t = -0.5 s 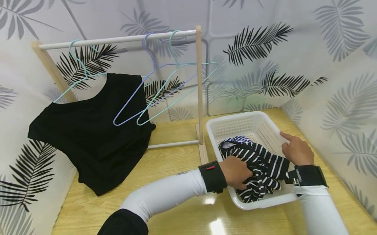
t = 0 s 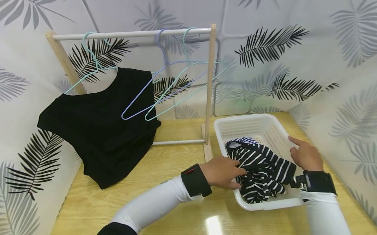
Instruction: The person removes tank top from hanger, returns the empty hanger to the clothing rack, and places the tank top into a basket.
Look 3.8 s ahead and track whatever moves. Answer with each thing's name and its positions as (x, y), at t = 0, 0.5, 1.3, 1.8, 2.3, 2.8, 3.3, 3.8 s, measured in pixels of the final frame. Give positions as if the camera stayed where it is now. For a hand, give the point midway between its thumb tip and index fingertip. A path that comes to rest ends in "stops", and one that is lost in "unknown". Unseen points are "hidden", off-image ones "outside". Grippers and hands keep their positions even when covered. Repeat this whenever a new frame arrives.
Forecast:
black and white striped top: (261, 170) (251, 176) stops
white plastic basket: (262, 160) (264, 160) (268, 160) (277, 160) stops
left hand: (239, 175) (223, 175) (155, 143) (70, 101) (79, 94) (83, 93) (88, 90) (94, 84)
right hand: (285, 140) (288, 141) (280, 131) (236, 115) (214, 104) (208, 98) (207, 96) (207, 94)

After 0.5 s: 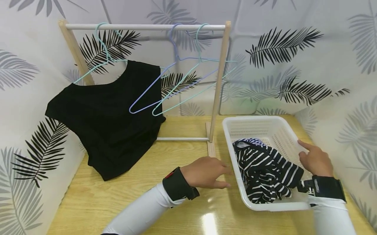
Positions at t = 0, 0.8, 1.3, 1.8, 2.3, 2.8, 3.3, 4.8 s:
black tank top: (110, 117) (110, 117) (110, 117) (110, 117) (115, 120) (114, 121) (117, 122) (84, 122)
teal hanger: (108, 63) (108, 63) (108, 63) (108, 63) (109, 65) (110, 65) (114, 64) (23, 64)
white plastic basket: (269, 162) (274, 162) (282, 162) stops
left hand: (228, 175) (163, 139) (80, 92) (88, 85) (92, 85) (97, 82) (103, 77) (14, 85)
right hand: (294, 144) (287, 134) (244, 115) (222, 103) (216, 97) (215, 94) stops

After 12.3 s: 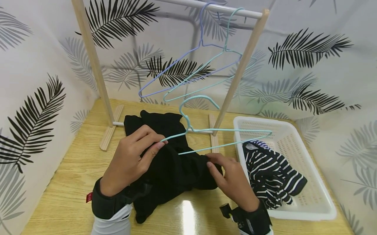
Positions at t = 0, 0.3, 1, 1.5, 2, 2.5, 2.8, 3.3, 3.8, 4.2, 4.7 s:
teal hanger: (190, 133) (192, 135) (189, 133) (206, 150) (222, 144) (227, 143) (227, 143) (233, 144) (242, 144) (246, 144) (251, 144)
left hand: (168, 142) (169, 143) (168, 142) (178, 149) (175, 146) (166, 143) (164, 141) (160, 139) (156, 138) (151, 137) (145, 136)
right hand: (206, 157) (195, 164) (247, 143) (233, 155) (246, 155) (250, 156) (251, 156) (256, 157) (263, 159) (266, 160) (270, 162)

